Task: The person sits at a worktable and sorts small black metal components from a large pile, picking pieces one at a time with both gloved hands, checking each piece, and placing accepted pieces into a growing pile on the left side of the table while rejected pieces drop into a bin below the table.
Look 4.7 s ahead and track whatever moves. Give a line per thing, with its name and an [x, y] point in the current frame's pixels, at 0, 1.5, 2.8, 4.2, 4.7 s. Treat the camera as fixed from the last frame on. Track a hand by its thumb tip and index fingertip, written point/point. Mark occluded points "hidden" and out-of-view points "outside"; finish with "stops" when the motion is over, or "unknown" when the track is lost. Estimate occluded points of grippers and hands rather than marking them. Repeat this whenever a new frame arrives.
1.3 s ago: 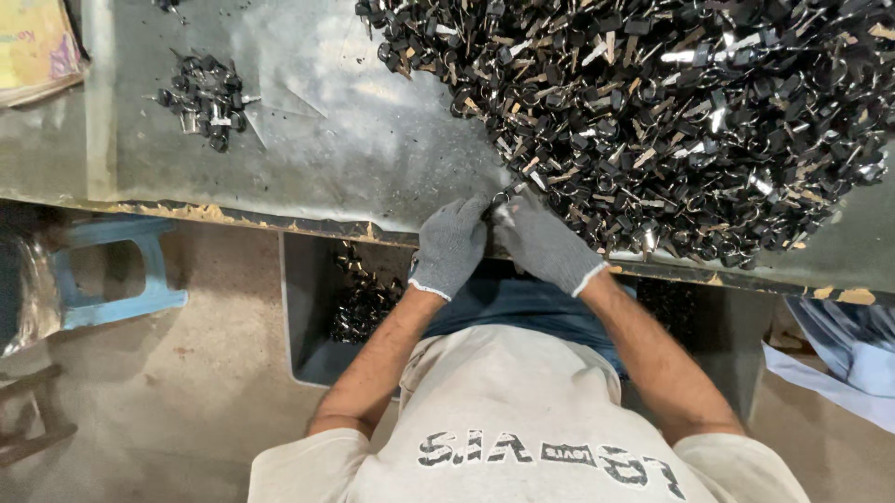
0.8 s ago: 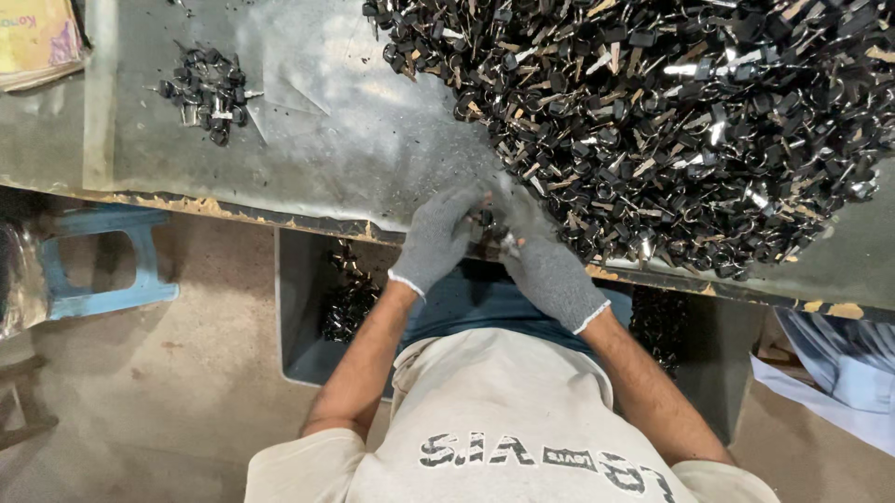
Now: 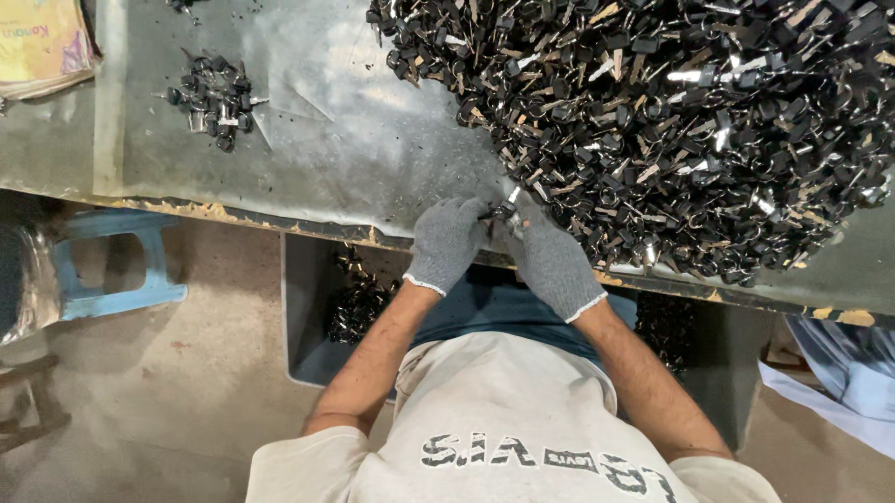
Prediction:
right hand: [513, 243]/[521, 193] [506, 229]/[519, 192] [521, 269]/[520, 243] [517, 223]/[522, 202] [505, 225]/[518, 205]

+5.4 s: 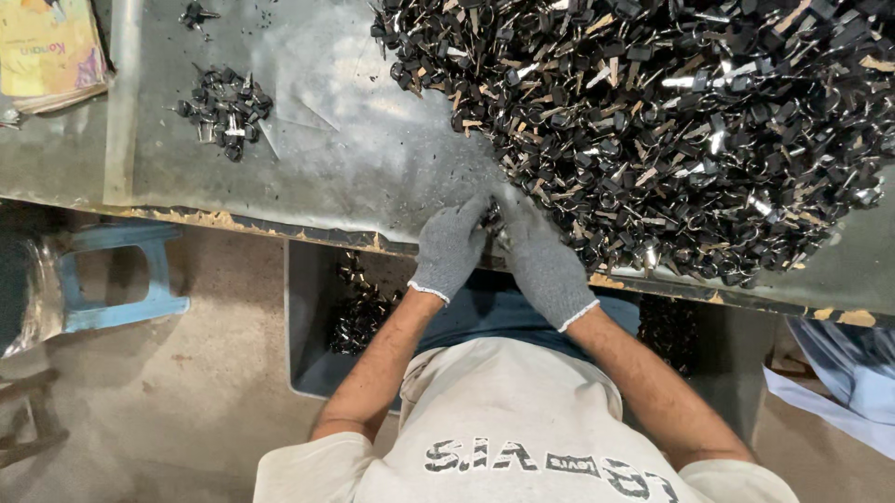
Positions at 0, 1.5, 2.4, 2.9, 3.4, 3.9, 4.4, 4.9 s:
black-headed keys on a ring: [492, 219] [499, 215] [259, 129] stops
black-headed keys on a ring: hidden hidden hidden [505, 222] [508, 223] [505, 203] stops
left hand: [481, 229]/[487, 209] [487, 242]/[493, 220] [507, 226]/[517, 213] [489, 228]/[494, 212] [508, 232]/[504, 196] [484, 229]/[487, 220] [487, 231]/[490, 220] [484, 203]/[492, 190]
right hand: [511, 249]/[517, 194] [510, 242]/[513, 222] [518, 247]/[524, 204] [515, 245]/[524, 198] [506, 254]/[514, 237] [517, 233]/[524, 208] [506, 236]/[514, 192] [499, 242]/[514, 215]

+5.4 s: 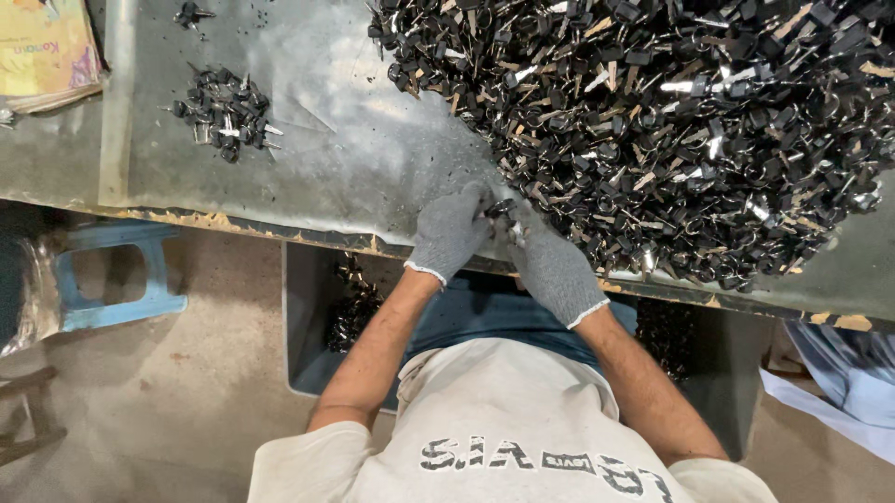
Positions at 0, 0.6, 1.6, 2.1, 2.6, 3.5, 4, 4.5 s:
left hand: [487, 220]/[482, 201] [481, 230]/[485, 214] [485, 224]/[490, 218] [482, 228]/[497, 211] [484, 229]/[487, 216] [482, 239]/[484, 220] [486, 235]/[493, 221] [477, 228]/[482, 199]
right hand: [517, 254]/[527, 206] [502, 241]/[517, 207] [506, 226]/[517, 206] [503, 236]/[510, 192] [502, 237]/[510, 190] [520, 240]/[523, 212] [512, 231]/[511, 181] [513, 247]/[513, 199]

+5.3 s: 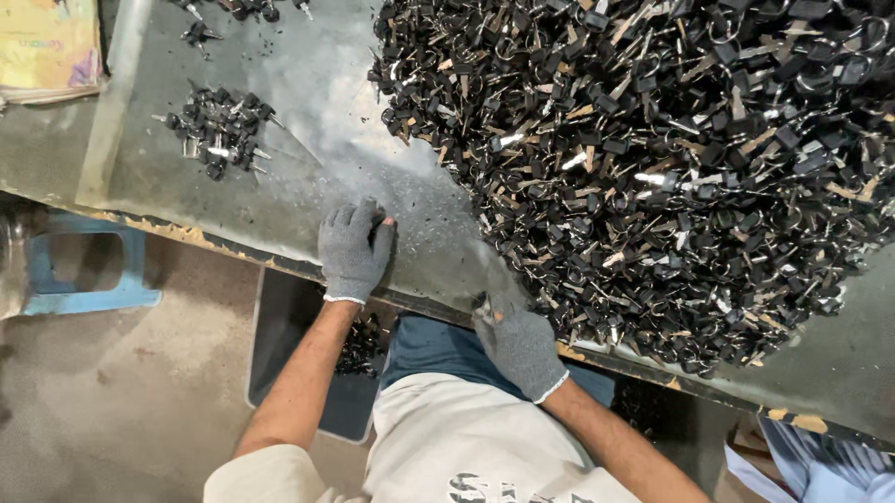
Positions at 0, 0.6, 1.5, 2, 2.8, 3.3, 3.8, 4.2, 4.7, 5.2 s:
small metal lock cylinder: [482, 303] [484, 304] [505, 272] [485, 276] [479, 282] [477, 290] [489, 292] [499, 279] [493, 284] [486, 271]
black-headed keys on a ring: hidden hidden hidden hidden hidden hidden hidden [410, 153] [471, 253] [477, 254]
left hand: [389, 221]/[377, 207] [404, 231]/[394, 217] [473, 358]/[477, 344] [487, 365]/[491, 356] [461, 381]/[438, 370] [485, 376]/[467, 369] [409, 211]/[404, 197] [418, 163]/[401, 134] [463, 266]/[458, 238] [467, 275]/[466, 257]
right hand: [475, 314]/[489, 291] [479, 308]/[490, 288] [487, 273]/[508, 242] [472, 276]/[488, 251] [468, 288]/[481, 274] [469, 295]/[481, 279] [475, 295]/[497, 256] [482, 290]/[507, 246] [488, 301]/[506, 261] [494, 297]/[498, 247]

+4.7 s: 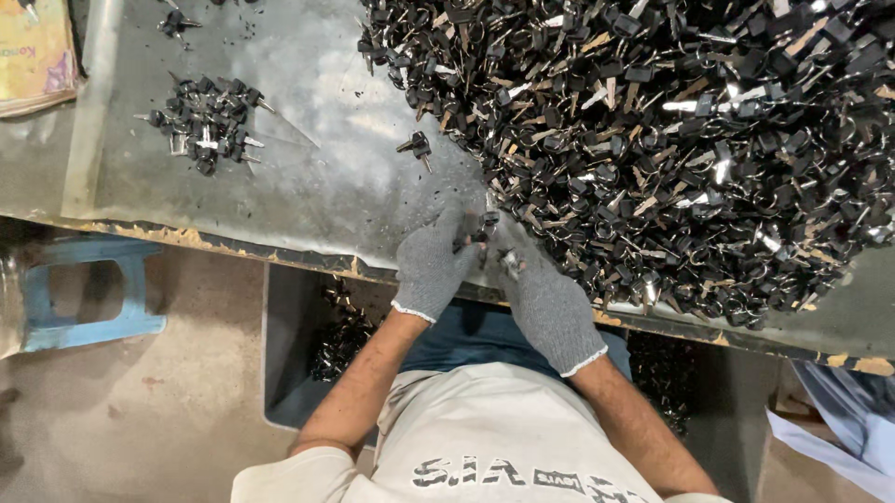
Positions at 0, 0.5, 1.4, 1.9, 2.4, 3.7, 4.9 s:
left hand: [477, 246]/[468, 217] [482, 254]/[479, 236] [479, 255]/[481, 237] [472, 266]/[483, 239] [477, 261]/[473, 251] [486, 266]/[482, 256] [484, 251]/[491, 239]
right hand: [507, 280]/[521, 236] [513, 275]/[511, 222] [503, 267]/[510, 237] [505, 269]/[520, 238] [513, 276]/[517, 228] [511, 272]/[519, 243] [508, 255]/[511, 222]

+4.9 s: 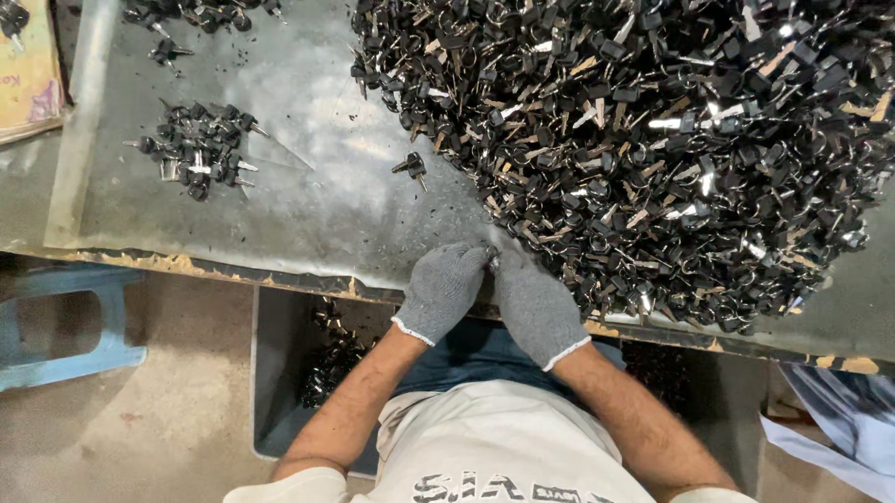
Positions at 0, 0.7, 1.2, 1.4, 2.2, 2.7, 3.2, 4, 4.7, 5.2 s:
small metal lock cylinder: hidden [501, 263] [502, 260] [503, 259] [502, 283] stops
black-headed keys on a ring: [492, 256] [487, 246] [494, 246] [482, 261] [486, 266] [487, 263] [248, 174] stops
black-headed keys on a ring: [413, 166] [413, 166] [413, 166] [413, 166] [413, 166] [413, 166] [413, 166] [494, 249] [490, 262] [482, 258]
left hand: [479, 267]/[485, 255] [477, 271]/[479, 254] [474, 277]/[487, 254] [474, 276]/[475, 252] [477, 287]/[471, 278] [483, 286]/[475, 282] [406, 159]/[394, 119] [470, 277]/[474, 261] [469, 280]/[465, 268] [468, 288]/[462, 292]
right hand: [503, 270]/[505, 238] [499, 282]/[496, 232] [506, 279]/[512, 246] [500, 282]/[504, 259] [510, 297]/[510, 248] [504, 284]/[506, 232] [497, 285]/[502, 229] [503, 283]/[512, 252] [502, 291]/[507, 240] [492, 292]/[495, 235]

